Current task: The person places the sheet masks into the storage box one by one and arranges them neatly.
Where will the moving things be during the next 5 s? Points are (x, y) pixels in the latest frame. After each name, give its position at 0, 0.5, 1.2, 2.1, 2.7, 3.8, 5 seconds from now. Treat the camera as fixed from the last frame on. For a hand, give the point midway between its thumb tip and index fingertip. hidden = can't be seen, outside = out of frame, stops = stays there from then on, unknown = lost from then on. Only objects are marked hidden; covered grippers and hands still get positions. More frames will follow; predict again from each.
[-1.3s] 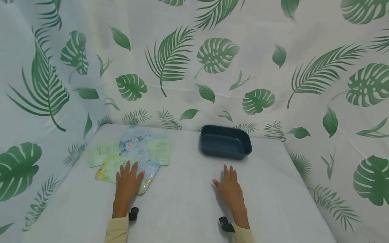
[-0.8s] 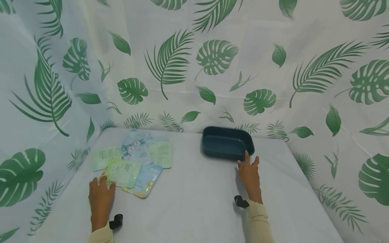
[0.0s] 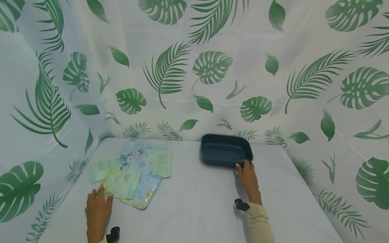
dark teal storage box: (226, 151) (218, 160) (209, 166) stops
green and yellow sheet mask packet: (121, 183) (121, 183) (121, 184) (125, 183) (128, 182) (177, 163) (204, 162)
left hand: (114, 192) (113, 193) (116, 190) (115, 187) (125, 182) (178, 163) (204, 159)
right hand: (246, 162) (240, 172) (231, 177) (236, 170) stops

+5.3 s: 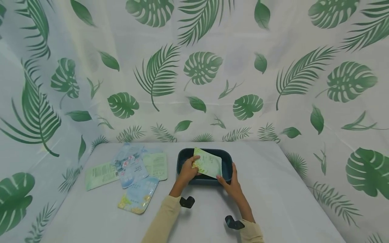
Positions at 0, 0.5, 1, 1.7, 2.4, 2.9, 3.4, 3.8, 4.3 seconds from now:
left hand: (205, 163) (212, 164) (209, 165) (204, 161) (205, 160) (205, 160) (205, 162) (209, 158) (194, 160)

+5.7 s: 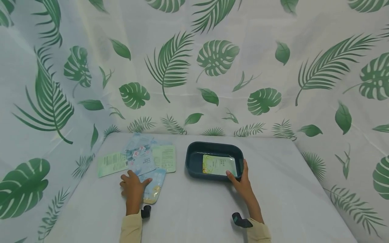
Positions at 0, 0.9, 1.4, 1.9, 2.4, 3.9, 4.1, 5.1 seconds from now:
blue and yellow sheet mask packet: (148, 186) (149, 186) (147, 187) (147, 190) (150, 189) (209, 160) (216, 164) (219, 166)
left hand: (147, 176) (147, 179) (141, 181) (147, 184) (154, 182) (210, 155) (213, 158) (211, 167)

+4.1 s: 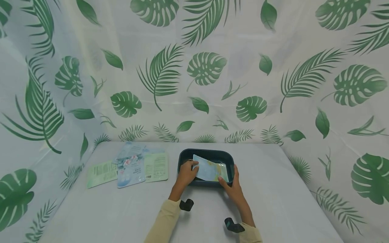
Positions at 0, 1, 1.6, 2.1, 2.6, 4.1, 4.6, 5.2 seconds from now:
left hand: (205, 164) (202, 172) (202, 172) (203, 171) (203, 170) (206, 164) (182, 163) (171, 169)

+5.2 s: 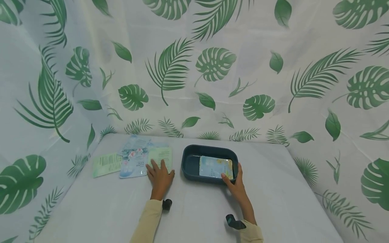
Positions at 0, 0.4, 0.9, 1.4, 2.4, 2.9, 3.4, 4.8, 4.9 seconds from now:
green and yellow sheet mask packet: (160, 161) (159, 160) (157, 159) (143, 153) (138, 160) (141, 156) (167, 156) (210, 166) (211, 167)
left hand: (175, 165) (173, 166) (165, 161) (144, 157) (132, 164) (137, 158) (165, 153) (204, 158) (204, 160)

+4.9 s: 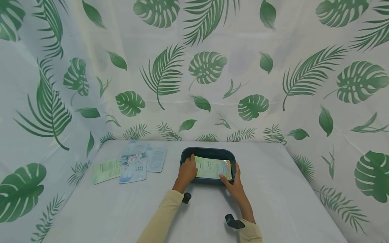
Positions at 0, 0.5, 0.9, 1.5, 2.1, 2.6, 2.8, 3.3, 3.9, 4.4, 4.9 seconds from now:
left hand: (202, 161) (205, 165) stops

